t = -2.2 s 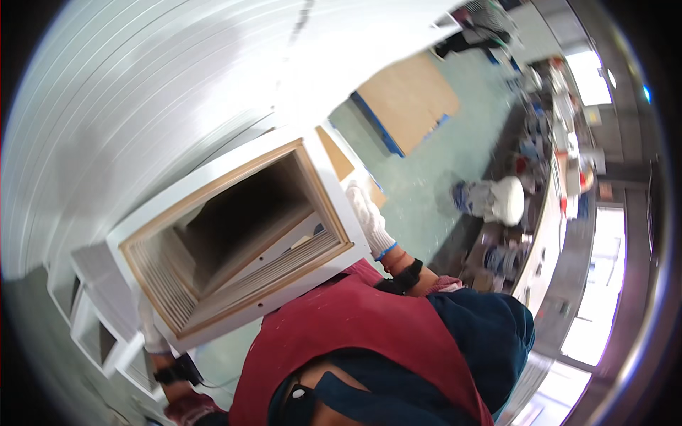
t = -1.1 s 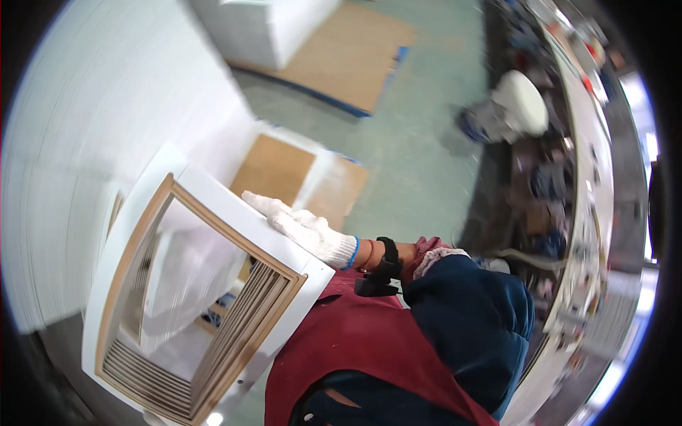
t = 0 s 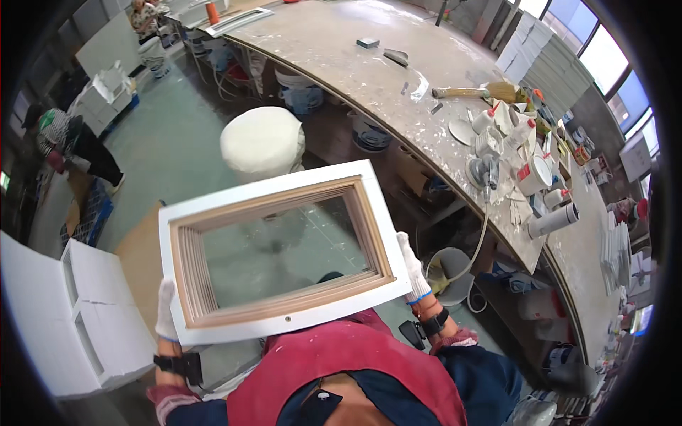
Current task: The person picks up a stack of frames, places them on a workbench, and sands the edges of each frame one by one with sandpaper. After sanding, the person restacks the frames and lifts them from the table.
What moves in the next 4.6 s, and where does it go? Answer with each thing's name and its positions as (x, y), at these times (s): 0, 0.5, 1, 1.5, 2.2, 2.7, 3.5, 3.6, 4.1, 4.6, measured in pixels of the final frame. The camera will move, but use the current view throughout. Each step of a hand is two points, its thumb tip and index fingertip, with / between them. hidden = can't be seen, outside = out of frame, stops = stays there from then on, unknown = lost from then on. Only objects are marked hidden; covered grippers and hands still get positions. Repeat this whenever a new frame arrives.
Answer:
stack of white wooden frames: (282, 251) (332, 110) (334, 75) (339, 63) (340, 65) (336, 62) (344, 52) stops
left hand: (168, 279)/(187, 271) (234, 100)/(246, 111) (269, 51)/(274, 61) (291, 41)/(295, 49) (293, 43)/(294, 46) (301, 38)/(299, 49) (285, 24)/(285, 24) (292, 28)/(299, 19) (297, 68)/(317, 57) (298, 68)/(316, 57)
right hand: (397, 232)/(379, 237) (423, 132)/(407, 135) (406, 104)/(394, 109) (401, 97)/(389, 103) (394, 92)/(404, 102) (395, 98)/(391, 105) (370, 78)/(391, 84) (362, 75)/(385, 82) (355, 73)/(381, 77) (355, 78)/(380, 81)

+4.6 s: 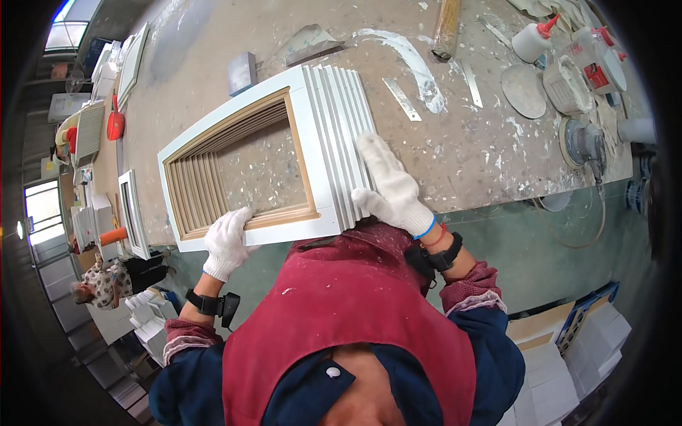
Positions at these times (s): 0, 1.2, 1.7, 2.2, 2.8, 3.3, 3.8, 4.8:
stack of white wooden frames: (258, 162) (259, 164) (261, 176) (244, 173) (245, 180) (256, 175) (263, 165) (263, 170)
gray sandpaper sheet: (311, 45) (311, 45) (311, 45) (322, 45) (386, 142) (391, 143) (335, 198) hidden
left hand: (257, 241)/(249, 210) (253, 245)/(247, 214) (262, 240)/(256, 213) (278, 234)/(269, 208) (325, 221)/(313, 181) (320, 219)/(302, 185) (316, 235)/(301, 206) (320, 236)/(299, 213)
right hand: (340, 205)/(357, 144) (342, 205)/(357, 144) (377, 118)/(361, 96) (339, 55)/(331, 46) (403, 161)/(398, 140) (386, 165)/(390, 149) (338, 244)/(326, 206) (297, 104)/(286, 75)

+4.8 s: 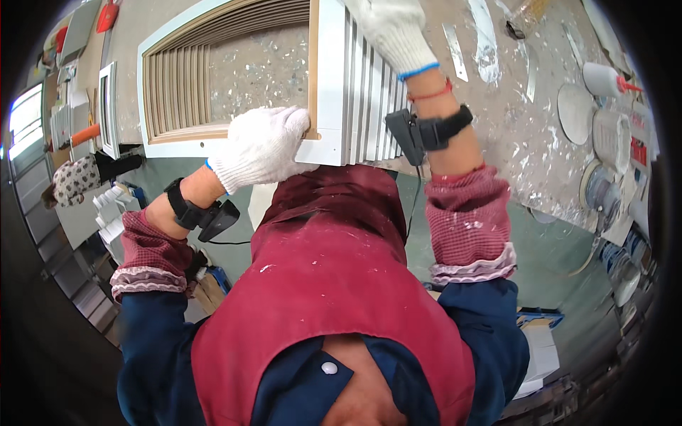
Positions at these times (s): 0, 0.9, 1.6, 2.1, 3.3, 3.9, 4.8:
stack of white wooden frames: (261, 75) (265, 67) (281, 64) (286, 67) (285, 71) (278, 60) (268, 64)
gray sandpaper sheet: hidden (384, 57) hidden hidden (387, 137) (365, 160) (364, 76)
left hand: (310, 166)/(292, 133) (312, 155)/(297, 126) (313, 160)/(298, 119) (311, 158)/(293, 118) (299, 151)/(289, 105) (306, 154)/(292, 107) (307, 160)/(291, 127)
right hand: (334, 7)/outside (365, 94)/(369, 59) (379, 33)/(385, 10) (385, 45)/(388, 19) (361, 164)/(381, 142) (345, 182)/(363, 157) (342, 132)/(348, 95)

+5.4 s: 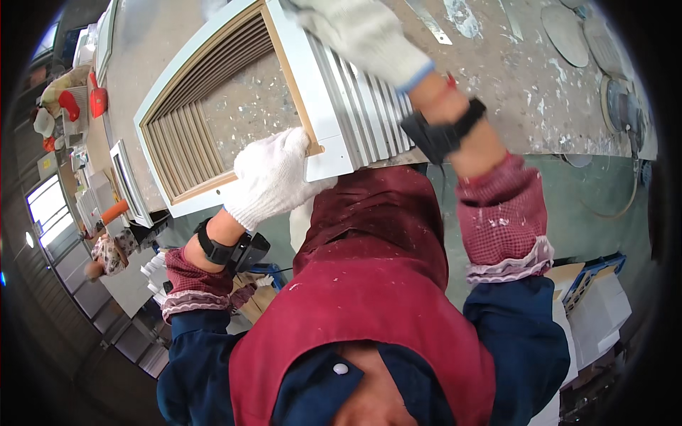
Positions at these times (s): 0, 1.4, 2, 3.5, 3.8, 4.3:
stack of white wooden frames: (250, 101) (248, 106) (247, 105) (266, 96) (268, 99) (262, 101)
gray sandpaper sheet: (309, 11) (267, 8) (275, 2) (361, 26) (380, 65) (388, 89)
right hand: (309, 32)/(295, 6) (290, 39)/(257, 16) (310, 49)/(279, 31) (360, 58)/(353, 27) (383, 102)/(374, 73) (388, 148)/(380, 113)

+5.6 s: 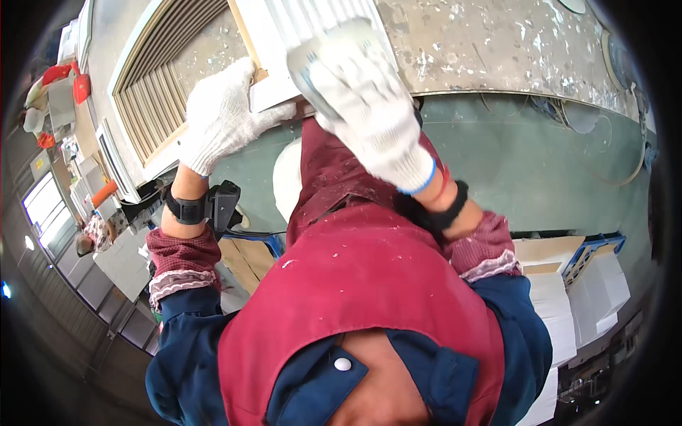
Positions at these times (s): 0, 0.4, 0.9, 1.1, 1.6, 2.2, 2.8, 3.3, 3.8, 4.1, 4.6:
stack of white wooden frames: (218, 53) (217, 53) (221, 54) (220, 50) (226, 48) (218, 45) (209, 40) (206, 47) (207, 44) (209, 43) (213, 40)
gray sandpaper sheet: (330, 62) (358, 38) (315, 56) (325, 56) (358, 25) (357, 38) outside outside outside outside outside
left hand: (293, 107)/(258, 76) (292, 101)/(256, 71) (292, 100)/(262, 65) (289, 100)/(257, 63) (289, 101)/(258, 68) (289, 106)/(260, 69) (302, 111)/(271, 83) (301, 114)/(271, 91) (301, 124)/(270, 100) stops
right hand: (326, 115)/(310, 74) (339, 91)/(333, 52) (315, 109)/(303, 72) (323, 102)/(315, 66) (351, 71)/(350, 37) (353, 59)/(344, 26) (312, 5)/outside outside outside outside outside

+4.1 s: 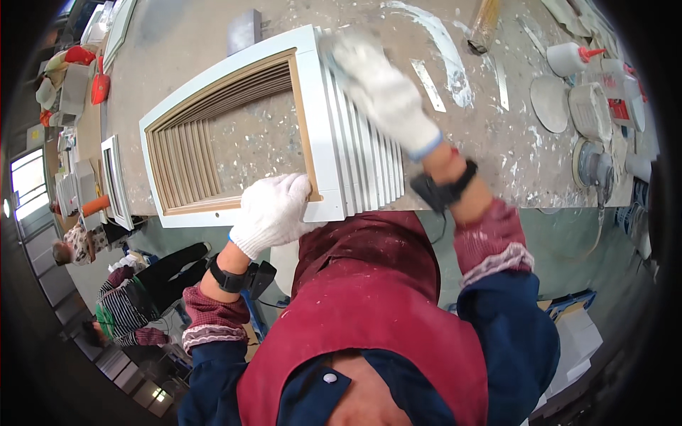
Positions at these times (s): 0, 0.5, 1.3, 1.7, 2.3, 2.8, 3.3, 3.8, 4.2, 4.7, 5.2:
stack of white wooden frames: (258, 130) (262, 129) (260, 130) (254, 133) (243, 142) (234, 159) (264, 118) (264, 135) (288, 134) (287, 125) (289, 120)
gray sandpaper sheet: (346, 51) (367, 42) (374, 40) (303, 49) (331, 12) (488, 61) (492, 92) stops
left hand: (320, 220)/(301, 195) (318, 220)/(299, 194) (318, 215)/(294, 188) (319, 213)/(297, 186) (325, 209)/(304, 179) (284, 207)/(254, 164) (167, 193)/(159, 187) (179, 192)/(183, 179) (187, 175)/(193, 160) (172, 175)/(184, 156) (180, 162)/(189, 146)
right hand: (343, 82)/(338, 51) (358, 74)/(361, 43) (362, 54)/(369, 33) (313, 86)/(290, 66) (338, 29)/(326, 13) (490, 72)/(498, 50) (430, 114)/(432, 85) (403, 107)/(409, 90) (445, 133)/(444, 118) (450, 130)/(450, 113) (459, 140)/(461, 121)

